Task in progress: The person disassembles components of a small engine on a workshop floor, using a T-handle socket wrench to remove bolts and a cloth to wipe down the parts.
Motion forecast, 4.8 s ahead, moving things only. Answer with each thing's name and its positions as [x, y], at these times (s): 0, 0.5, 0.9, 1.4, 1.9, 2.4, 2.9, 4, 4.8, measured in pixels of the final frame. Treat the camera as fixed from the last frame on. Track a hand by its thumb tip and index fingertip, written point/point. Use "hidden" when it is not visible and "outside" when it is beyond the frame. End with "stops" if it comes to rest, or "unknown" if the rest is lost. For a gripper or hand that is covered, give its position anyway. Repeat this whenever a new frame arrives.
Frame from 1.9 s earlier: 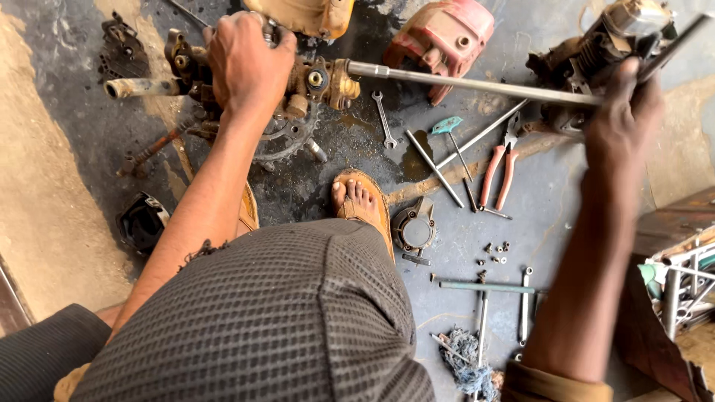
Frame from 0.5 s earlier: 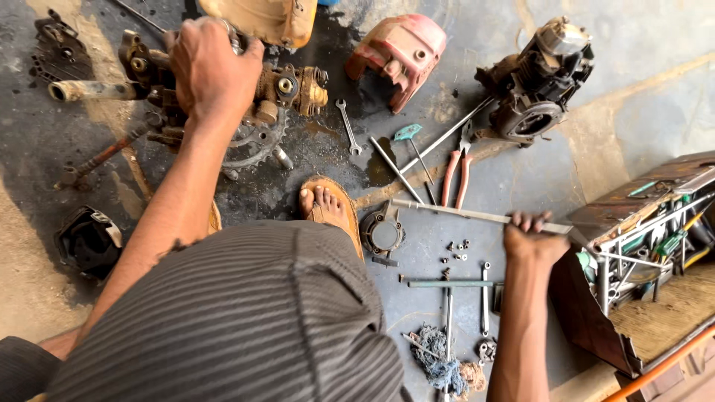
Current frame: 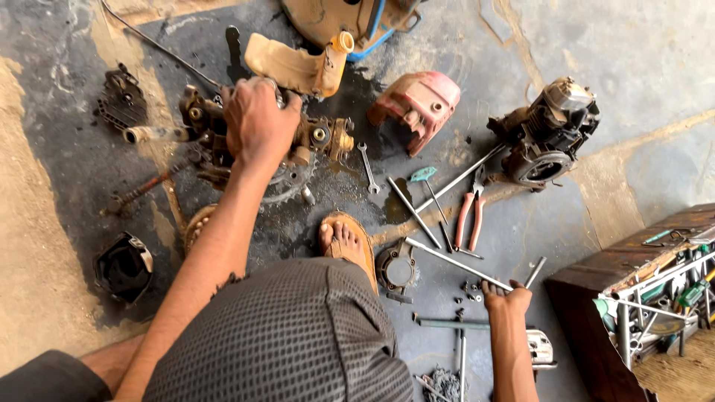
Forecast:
left hand: [300, 97]/[275, 97] [305, 105]/[282, 103] [305, 104]/[284, 103] [306, 105]/[285, 105] [309, 111]/[287, 109] [304, 103]/[287, 110] [300, 102]/[285, 110] stops
right hand: [516, 280]/[508, 275] [354, 153]/[353, 165] [342, 154]/[350, 163] [349, 149]/[356, 173] [348, 157]/[354, 159] [356, 155]/[356, 178] [353, 155]/[350, 174] [344, 157]/[353, 166] [351, 153]/[355, 172]

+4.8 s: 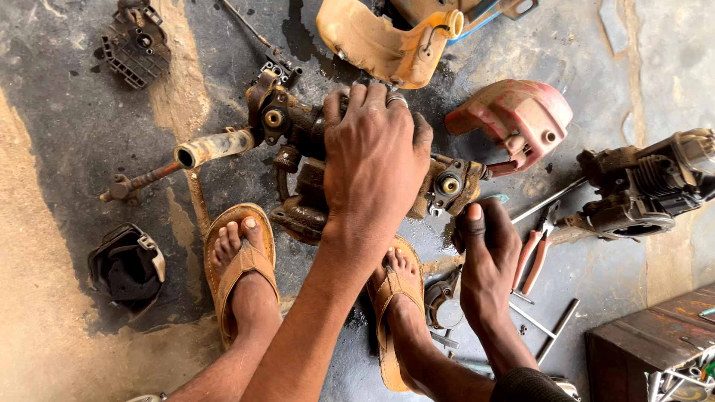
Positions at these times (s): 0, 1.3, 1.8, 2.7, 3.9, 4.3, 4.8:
long dark bolt: hidden hidden hidden hidden [471, 210] [484, 271] [555, 320]
right hand: [472, 204]/[464, 224] [477, 207]/[463, 214] [511, 185]/[500, 183] [477, 181]/[497, 177] [612, 188]/[607, 175] [487, 213]/[464, 224] [556, 290]/[545, 290]

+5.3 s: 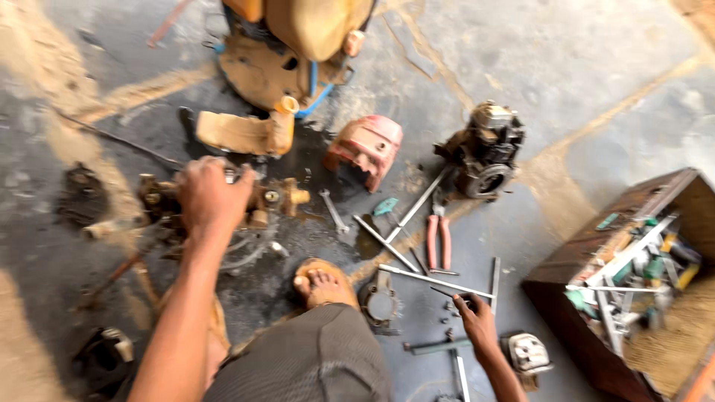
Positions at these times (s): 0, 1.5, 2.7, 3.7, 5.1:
greasy metal pump body: [218, 207] [219, 209] [232, 203] [234, 198] [245, 193]
left hand: [250, 167]/[226, 171] [239, 164]/[222, 167] [250, 162]/[229, 158] [249, 157]/[234, 160] [248, 141]/[238, 158]
right hand: [458, 297]/[458, 307] [285, 228]/[293, 188] [296, 198]/[293, 194] [302, 197]/[297, 187] [287, 227]/[300, 199]

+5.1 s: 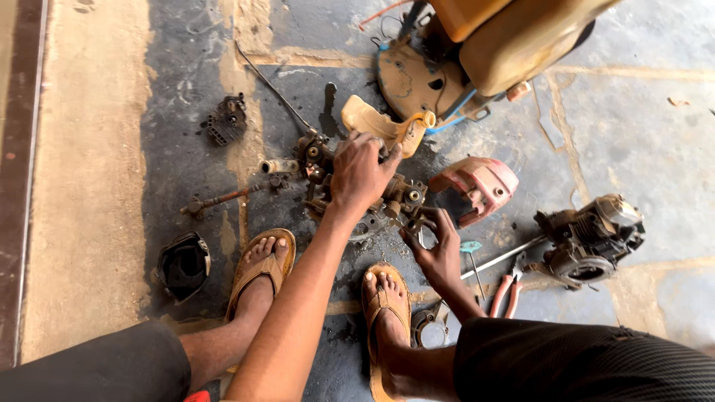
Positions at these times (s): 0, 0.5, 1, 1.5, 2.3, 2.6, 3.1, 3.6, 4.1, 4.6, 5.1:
greasy metal pump body: [363, 190] [364, 191] [354, 185] [360, 177] [391, 159] [424, 109] [432, 85] [418, 158] [373, 181] [361, 195] [374, 198]
brass manifold pipe with hose stub: [281, 168] [274, 170] [274, 170] [288, 171] [327, 155] [363, 162] [272, 162] [225, 191] stops
left hand: [402, 147]/[381, 158] [358, 124]/[361, 126] [263, 184]/[271, 179] [317, 182]/[300, 161] [322, 171]/[314, 163] [306, 141]/[301, 135] [224, 194]/[223, 193] [232, 196]/[216, 194] [299, 173]/[293, 161] [318, 174]/[322, 164] [349, 183]/[314, 153]
right hand: [400, 234]/[418, 214] [403, 239]/[426, 161] [365, 242]/[357, 146] [368, 227]/[355, 162] [415, 180]/[410, 138] [433, 151]/[421, 118] [435, 150]/[426, 127] [442, 140]/[429, 132] [394, 217]/[381, 157] [393, 186]/[393, 159] [430, 216]/[420, 169]

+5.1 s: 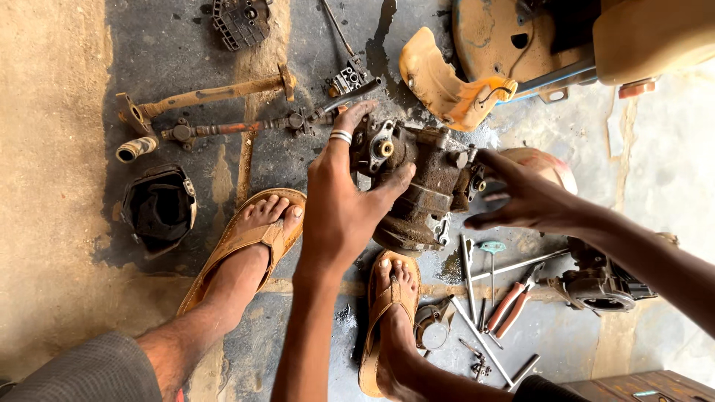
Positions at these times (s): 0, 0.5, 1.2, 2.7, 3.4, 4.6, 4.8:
greasy metal pump body: [419, 184] [424, 178] [449, 181] [474, 174] stops
left hand: [416, 170]/[376, 102] [453, 256]/[447, 126] [456, 267]/[452, 120] [428, 199]/[501, 161] [431, 192]/[499, 161] [392, 194]/[485, 141] [441, 226]/[526, 162]
right hand: [468, 222]/[470, 154] [445, 221]/[451, 166] [456, 240]/[478, 194] [447, 229]/[486, 185] [446, 232]/[491, 195] outside outside

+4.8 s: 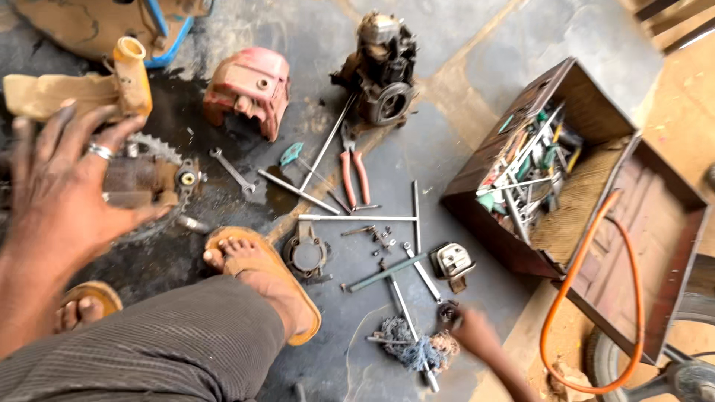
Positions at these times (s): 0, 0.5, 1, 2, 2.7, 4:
blue-grey rag: [408, 344] [421, 336] [279, 248] [224, 194] [281, 166] [259, 259]
left hand: [165, 217]/[135, 122] [182, 175]/[206, 153] [192, 180]/[254, 162] [192, 184]/[255, 181] [194, 197]/[262, 174] [256, 205]/[253, 227]
right hand: [444, 321]/[442, 304] [428, 335]/[435, 325] [321, 251]/[306, 213] [234, 203]/[236, 186] [288, 145]/[285, 150] [293, 236]/[306, 192]

